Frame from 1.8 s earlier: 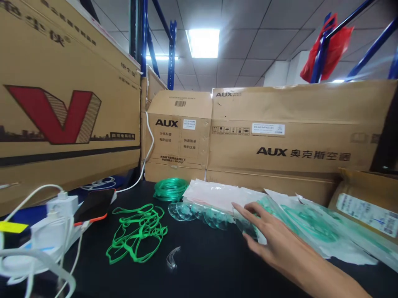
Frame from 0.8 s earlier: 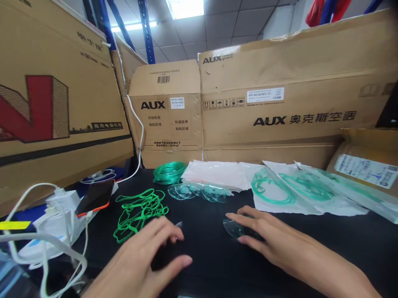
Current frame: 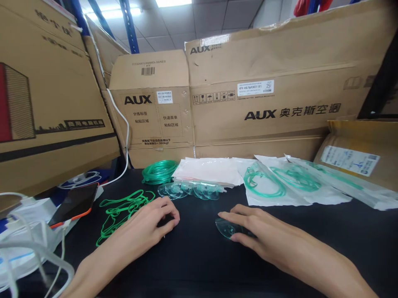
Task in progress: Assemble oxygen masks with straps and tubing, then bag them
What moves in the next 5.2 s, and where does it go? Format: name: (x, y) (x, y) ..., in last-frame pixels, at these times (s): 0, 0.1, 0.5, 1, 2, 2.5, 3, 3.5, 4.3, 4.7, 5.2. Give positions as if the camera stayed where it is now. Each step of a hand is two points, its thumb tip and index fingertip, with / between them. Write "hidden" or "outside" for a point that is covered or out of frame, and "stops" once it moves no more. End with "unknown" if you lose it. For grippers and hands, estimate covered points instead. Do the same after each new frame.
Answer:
clear green oxygen mask: (229, 228) (229, 228) (231, 226) (237, 214) (237, 220) (242, 200) (243, 201) (246, 203) (247, 194) (241, 184) (249, 196)
metal nose clip: hidden hidden (204, 225) (222, 208) (226, 197) (228, 191) (233, 194) (233, 194) (238, 184) (234, 176) (242, 182)
left hand: (175, 218)/(177, 224) (178, 215)/(179, 220) (201, 218)/(207, 218) (219, 203)/(219, 212) (222, 212)/(229, 219) (232, 193)/(224, 210) (236, 188)/(234, 210) (239, 184)/(244, 199) (233, 180)/(235, 197) (231, 179)/(238, 184) (236, 185)/(245, 179)
right hand: (237, 240)/(223, 213) (237, 238)/(222, 213) (241, 232)/(229, 206) (241, 217)/(231, 201) (238, 214)/(228, 206) (240, 199)/(231, 179) (231, 200)/(224, 183) (233, 201)/(224, 186) (235, 200)/(233, 185) (249, 176)/(237, 170) (246, 180)/(242, 188)

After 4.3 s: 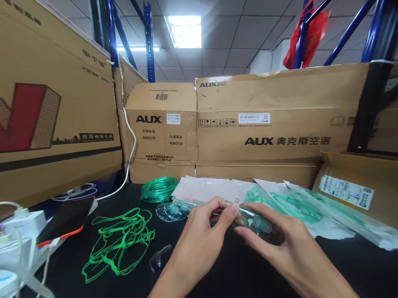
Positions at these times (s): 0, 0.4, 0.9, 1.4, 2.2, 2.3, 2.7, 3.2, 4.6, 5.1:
clear green oxygen mask: (251, 221) (245, 210) (252, 222) (251, 221) (257, 228) (256, 228) (249, 231) (250, 229) (241, 268) (242, 267)
metal nose clip: (243, 209) (238, 201) (246, 207) (242, 210) (251, 221) (252, 222) (248, 223) (247, 213) (231, 264) (234, 263)
left hand: (238, 205)/(239, 223) (236, 204)/(243, 210) (241, 210)/(249, 205) (237, 209)/(247, 207) (243, 213)/(251, 215) (246, 213)/(253, 214) (247, 220)/(248, 215) (241, 204)/(250, 225) (174, 212)/(174, 218) (144, 261)/(138, 260)
right hand: (239, 226)/(236, 210) (253, 202)/(240, 195) (251, 206)/(247, 214) (248, 216)/(249, 211) (252, 223)/(246, 214) (254, 221)/(247, 217) (252, 211)/(247, 220) (261, 202)/(256, 221) (239, 264)/(230, 248) (242, 274)/(232, 249)

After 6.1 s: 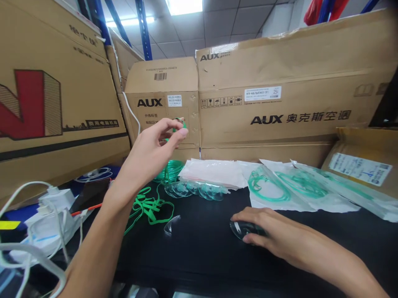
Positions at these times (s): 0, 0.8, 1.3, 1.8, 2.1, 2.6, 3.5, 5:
clear green oxygen mask: (246, 230) (257, 228) (257, 228) (257, 228) (257, 228) (257, 228) (266, 201) (247, 191)
metal nose clip: (237, 227) (244, 224) (244, 224) (244, 224) (244, 224) (244, 223) (255, 196) (244, 182)
green elastic strap: (169, 161) (233, 222) (308, 189) (286, 190) (223, 228) (233, 217) (238, 218) (232, 233)
tangled bunch of green straps: (143, 207) (136, 210) (133, 210) (136, 211) stops
left hand: (188, 132)/(186, 133) (237, 221)/(234, 203) (197, 197)/(199, 198) unknown
right hand: (247, 238)/(235, 219) (241, 203)/(231, 205) (278, 168)/(270, 163) (262, 176)/(254, 170) (233, 209)/(215, 194) (255, 228)/(247, 210) (258, 205)/(253, 189) (246, 193)/(243, 180)

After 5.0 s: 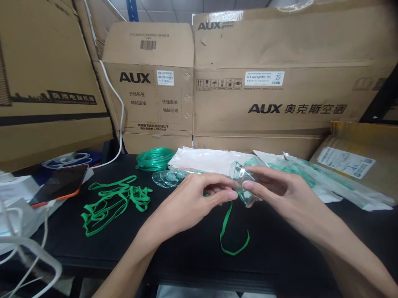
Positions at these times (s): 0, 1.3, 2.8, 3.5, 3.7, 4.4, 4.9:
clear green oxygen mask: (244, 182) (239, 192) (253, 178) (249, 181) (247, 183) (246, 199) (236, 202)
green elastic strap: (225, 228) (227, 225) (227, 207) (223, 215) (222, 215) (241, 210) (233, 195)
left hand: (238, 194)/(242, 197) (237, 189)/(237, 206) (241, 189)/(245, 192) (231, 178)/(234, 180) (233, 178)/(235, 175) (238, 185)/(243, 181) (247, 192)/(240, 189)
right hand: (243, 184)/(238, 170) (264, 170)/(262, 177) (257, 197)/(250, 169) (251, 197)/(242, 164) (249, 200)/(238, 168) (247, 186)/(244, 185) (242, 183)/(237, 187)

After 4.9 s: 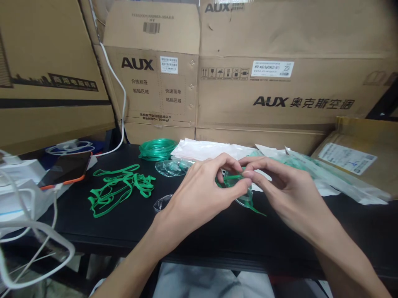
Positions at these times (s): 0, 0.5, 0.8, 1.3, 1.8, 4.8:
clear green oxygen mask: (239, 189) (227, 180) (225, 179) (241, 169) (305, 149) (305, 183)
green elastic strap: (236, 182) (240, 171) (241, 172) (230, 178) (253, 162) (290, 208)
left hand: (250, 180)/(244, 177) (233, 178)/(236, 172) (230, 179)/(232, 177) (240, 159)/(236, 160) (231, 162)/(223, 183) (246, 267)/(242, 217)
right hand: (245, 171)/(241, 175) (277, 157)/(275, 162) (270, 163)/(267, 165) (240, 168)/(245, 166) (293, 153)/(293, 141) (299, 184)/(294, 173)

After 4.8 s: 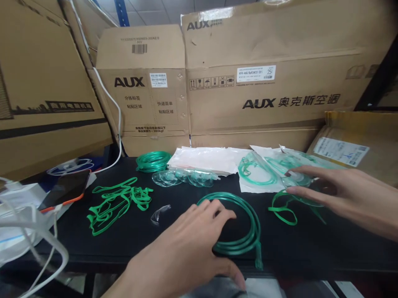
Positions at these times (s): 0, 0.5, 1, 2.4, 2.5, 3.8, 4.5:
clear green oxygen mask: (295, 182) (292, 179) (272, 190) (252, 195) (252, 194) (248, 186) (246, 179)
green elastic strap: (283, 209) (269, 212) (267, 221) (267, 228) (267, 226) (260, 223) (258, 211)
coil of green tubing: (229, 225) (215, 230) (213, 250) (217, 246) (219, 246) (215, 241) (236, 241)
left hand: (242, 274)/(236, 222) (233, 212)/(236, 209) (223, 208)/(220, 199) (224, 191)/(227, 184) (225, 194)/(229, 186) (225, 185)/(227, 181) (220, 181)/(224, 180)
right hand: (288, 184)/(286, 173) (282, 183)/(279, 172) (259, 196)/(257, 177) (241, 200)/(238, 183) (240, 200)/(238, 183) (235, 188)/(238, 181) (231, 178)/(233, 174)

